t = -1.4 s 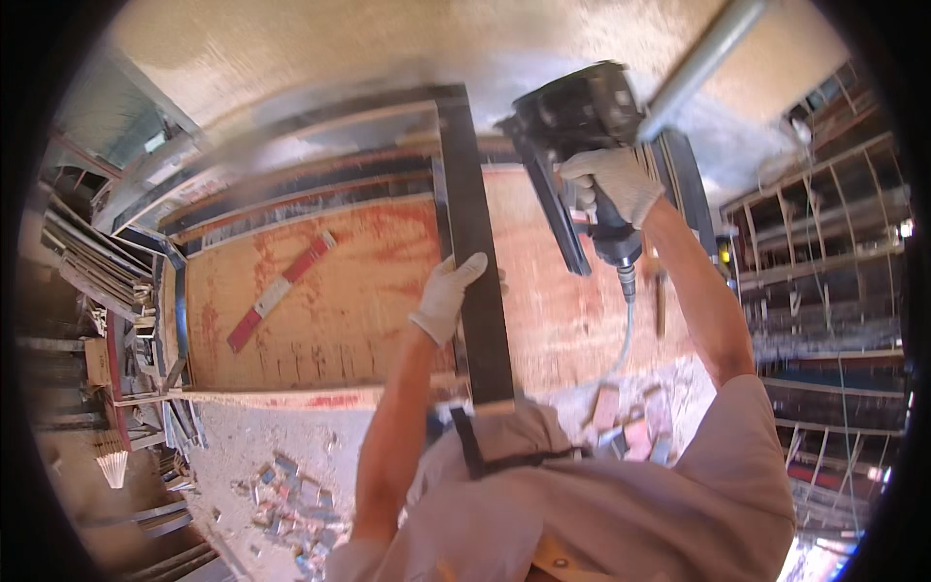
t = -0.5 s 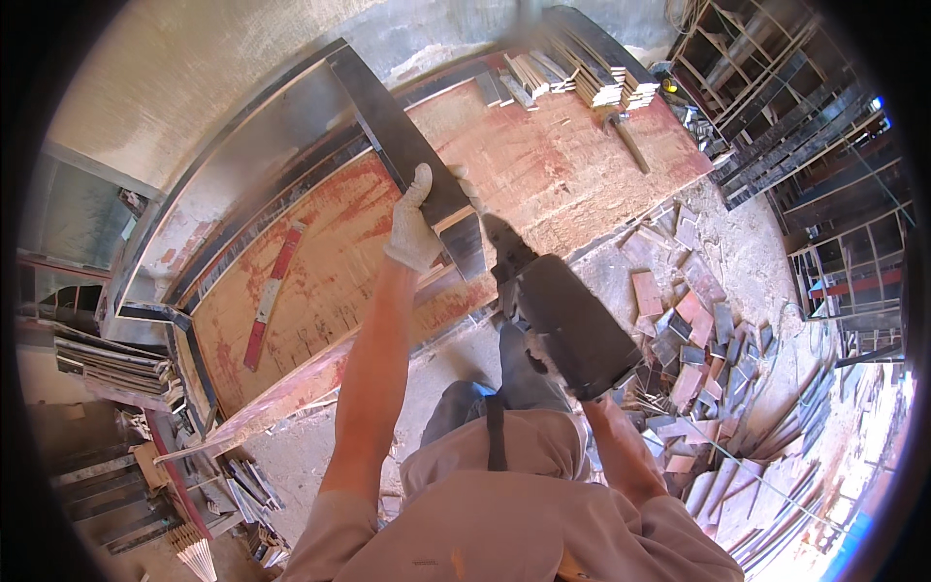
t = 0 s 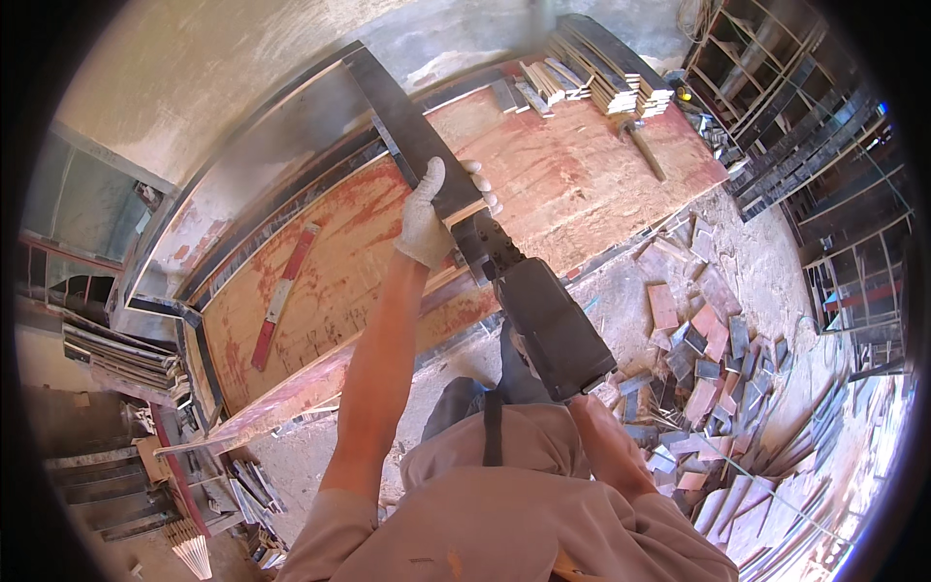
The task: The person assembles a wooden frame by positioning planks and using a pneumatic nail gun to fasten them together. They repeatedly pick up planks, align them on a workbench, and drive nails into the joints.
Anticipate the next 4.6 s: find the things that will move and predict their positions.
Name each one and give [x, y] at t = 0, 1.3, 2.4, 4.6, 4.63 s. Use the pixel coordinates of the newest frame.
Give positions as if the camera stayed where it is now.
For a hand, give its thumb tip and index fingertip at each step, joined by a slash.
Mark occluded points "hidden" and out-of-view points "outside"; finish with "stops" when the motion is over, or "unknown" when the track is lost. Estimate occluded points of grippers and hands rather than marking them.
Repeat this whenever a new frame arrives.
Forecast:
black pneumatic nail gun: [545, 320] [525, 326] [472, 50] [452, 5] [468, 10]
left hand: [434, 158]/[479, 166] [433, 158]/[477, 165] [389, 97]/[392, 107] [403, 78]/[391, 92] [400, 78]/[392, 93]
right hand: [527, 332]/[523, 331] [510, 329]/[506, 315] [471, 74]/[465, 82] [462, 18]/[475, 13] [481, 25]/[492, 22]

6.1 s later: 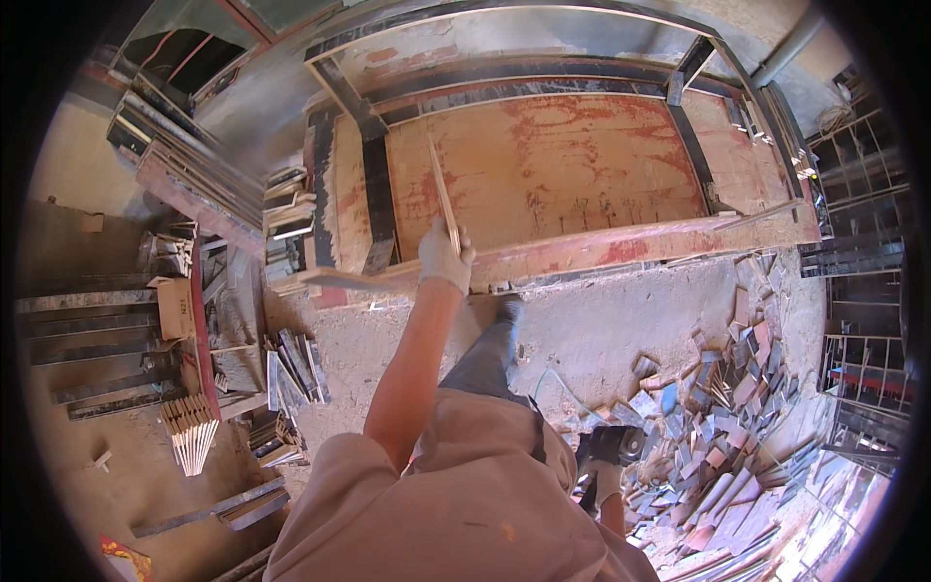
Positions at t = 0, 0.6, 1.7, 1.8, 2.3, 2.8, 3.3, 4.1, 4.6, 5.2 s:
black pneumatic nail gun: [608, 451] [572, 467] [414, 115] [408, 123] [447, 220] [529, 208] [436, 101] [372, 85] stops
red and white plank with black back: [445, 201] [434, 228] [454, 224] stops
short black wooden block: hidden hidden hidden hidden [300, 208] [292, 182] [325, 88] [321, 66] [317, 76] [324, 76]
left hand: [440, 216]/[453, 222] [444, 281]/[448, 282] [333, 100]/[334, 100] [332, 177]/[331, 184] [289, 217]/[281, 200] [294, 183]/[301, 183] [322, 88]/[334, 97] [334, 71]/[303, 68] [323, 70]/[299, 57] [330, 70]/[301, 59]
right hand: [590, 463]/[593, 468] [553, 481]/[554, 486] [397, 146]/[397, 158] [393, 157]/[392, 167] [437, 248]/[436, 254] [518, 232]/[521, 239] [426, 108]/[424, 113] [372, 88]/[390, 95] [369, 87]/[382, 98] [376, 93]/[364, 95]

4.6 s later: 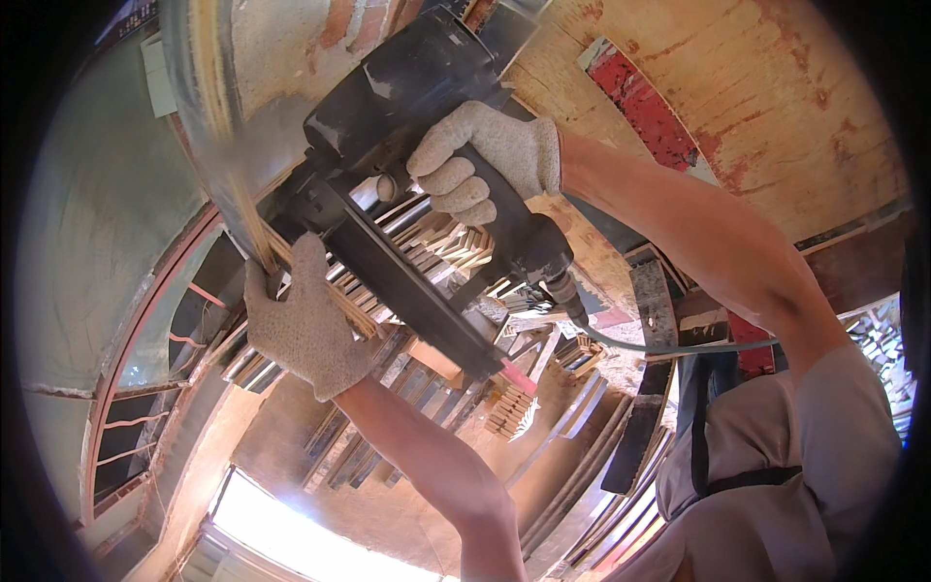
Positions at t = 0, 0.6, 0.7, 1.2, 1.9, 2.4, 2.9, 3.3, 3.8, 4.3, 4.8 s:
black pneumatic nail gun: [407, 153] [418, 154] [419, 152] [199, 272] [156, 341] [141, 360] hidden [887, 391] [851, 386] [824, 410] [831, 363]
red and white plank with black back: [692, 167] [692, 167] [692, 167] [692, 167] [692, 167] [692, 167] [692, 167] [679, 202] [615, 207] [596, 302] [563, 491]
short black wooden block: [323, 284] [329, 278] [329, 275] [340, 230] [313, 264] [313, 267] [306, 282] stops
left hand: [306, 234]/[260, 253] [313, 223]/[266, 249] [304, 226]/[273, 244] [293, 206]/[321, 168] [267, 201]/[324, 156] [270, 190]/[319, 148] [650, 180]/[644, 170] [658, 206]/[680, 177] [593, 210]/[618, 175] [573, 308]/[606, 281] [534, 491]/[573, 499]
right hand: [407, 161]/[460, 151] [433, 154]/[423, 190] [448, 156]/[441, 188] [306, 341]/[352, 356] [205, 356]/[201, 353] [185, 369]/[176, 387] unknown

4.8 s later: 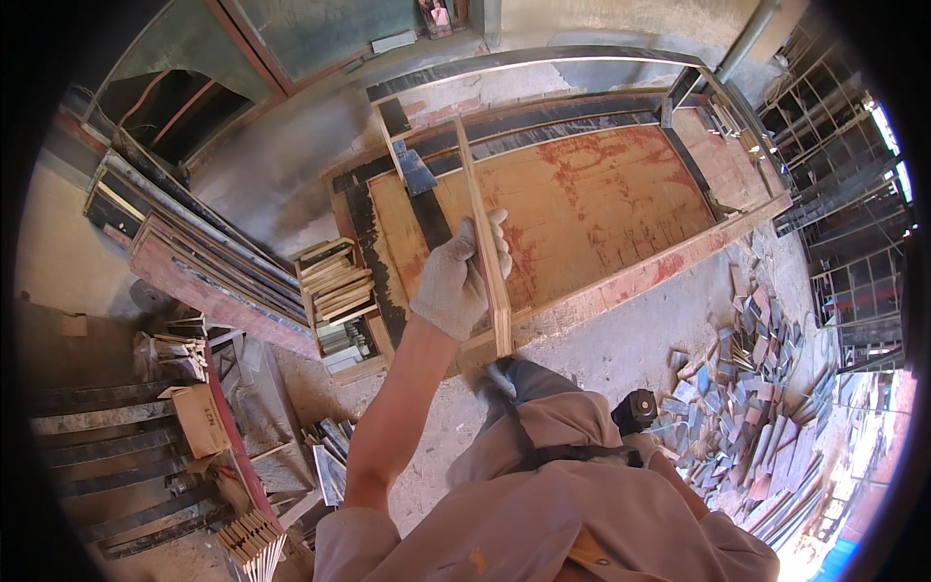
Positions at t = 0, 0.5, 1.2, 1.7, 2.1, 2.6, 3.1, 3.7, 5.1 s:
black pneumatic nail gun: [634, 415] [623, 377] [621, 356] [619, 336] [620, 324] [622, 310] [618, 280] [427, 59] [594, 374]
red and white plank with black back: [484, 233] [430, 204] [417, 212] [429, 201] [427, 200] [425, 199] [426, 196] [425, 194] [436, 222]
left hand: [468, 223]/[501, 214] [424, 214]/[462, 190] [434, 246]/[455, 233] [441, 239]/[466, 242] [441, 235]/[468, 244] [443, 236]/[468, 245] [442, 235]/[468, 242] [443, 230]/[467, 240] [446, 267]/[484, 267]
right hand: [621, 448]/[619, 449] [620, 411]/[612, 409] [615, 385]/[620, 387] [614, 360]/[619, 361] [618, 350]/[623, 350] [619, 336]/[622, 334] [614, 301]/[614, 295] [433, 81]/[440, 79] [561, 388]/[559, 402]

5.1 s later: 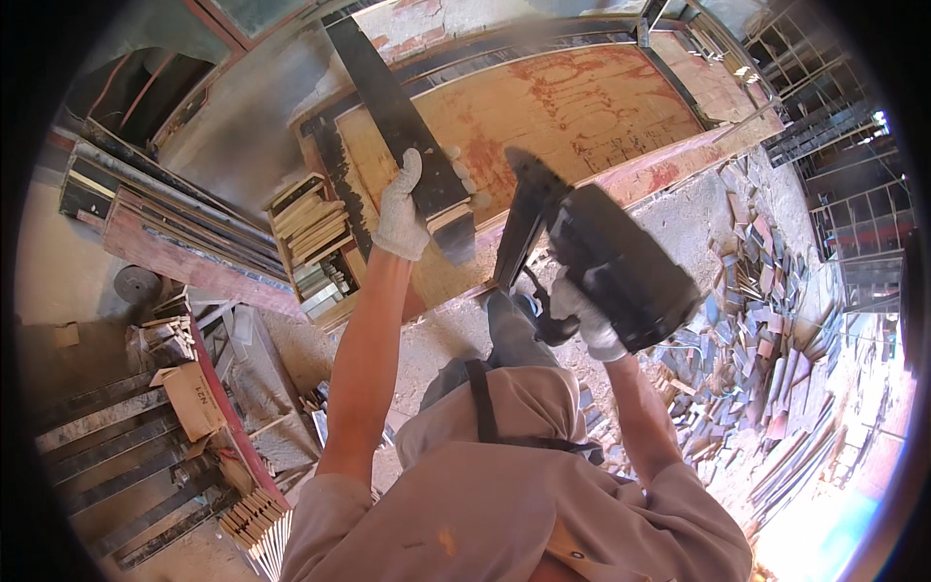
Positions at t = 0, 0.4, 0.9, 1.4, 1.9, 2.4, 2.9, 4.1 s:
black pneumatic nail gun: [596, 262] [544, 317] [523, 311] [517, 311] [513, 316] [568, 294] [599, 324] [419, 305]
left hand: [407, 152]/[452, 152] [419, 153]/[456, 155] [422, 152]/[452, 154] [426, 155]/[451, 155] [425, 154]/[450, 154] [423, 152]/[444, 150] [562, 315]/[553, 312] [338, 306]/[339, 293]
right hand: [560, 283]/[560, 302] [512, 333]/[510, 324] [493, 330]/[491, 314] [487, 329]/[483, 309] [486, 330]/[481, 308] [528, 315]/[525, 321] [603, 320]/[577, 317] [423, 303]/[427, 311]

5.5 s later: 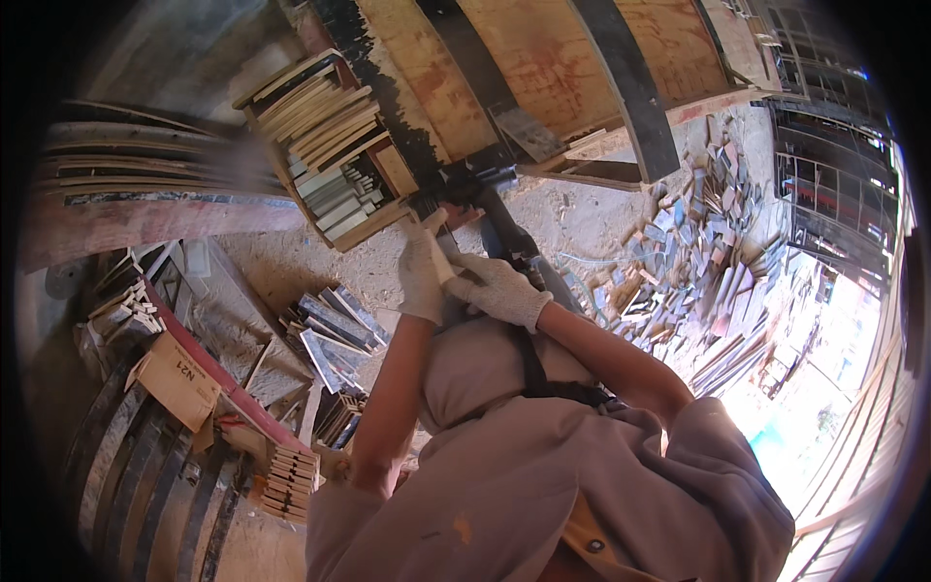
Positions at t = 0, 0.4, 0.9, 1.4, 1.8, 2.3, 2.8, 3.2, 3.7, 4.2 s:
black pneumatic nail gun: [473, 211] [473, 209] [470, 207] [475, 217] [512, 249] [652, 239] [759, 265] [710, 260] [637, 246] [618, 237]
red and white plank with black back: [626, 65] [626, 65] [626, 65] [626, 65] [626, 65] [626, 65] [626, 65] [626, 65] [643, 53] [639, 61]
silver strip of nails: [433, 233] [434, 215] [432, 214] [433, 217] [474, 247] [628, 215] [742, 222] hidden hidden hidden
silver strip of nails: [442, 265] [464, 266] [467, 266] [445, 259] [470, 285] [603, 255] [699, 265] hidden hidden hidden
left hand: [416, 229]/[427, 215] [436, 251]/[446, 249] [440, 261]/[445, 254] [456, 287]/[457, 281] [479, 333]/[456, 304] [583, 298]/[565, 265] [666, 281]/[648, 261] [606, 105]/[591, 83] [622, 86]/[637, 96] [628, 95]/[634, 95]
right hand: [466, 279]/[464, 261] [482, 277]/[477, 265] [480, 276]/[473, 265] [473, 209]/[474, 222] [505, 242]/[509, 255] [653, 239]/[648, 247] [757, 297]/[745, 297] [683, 279]/[678, 279] [612, 272]/[614, 251] [594, 261]/[597, 241]

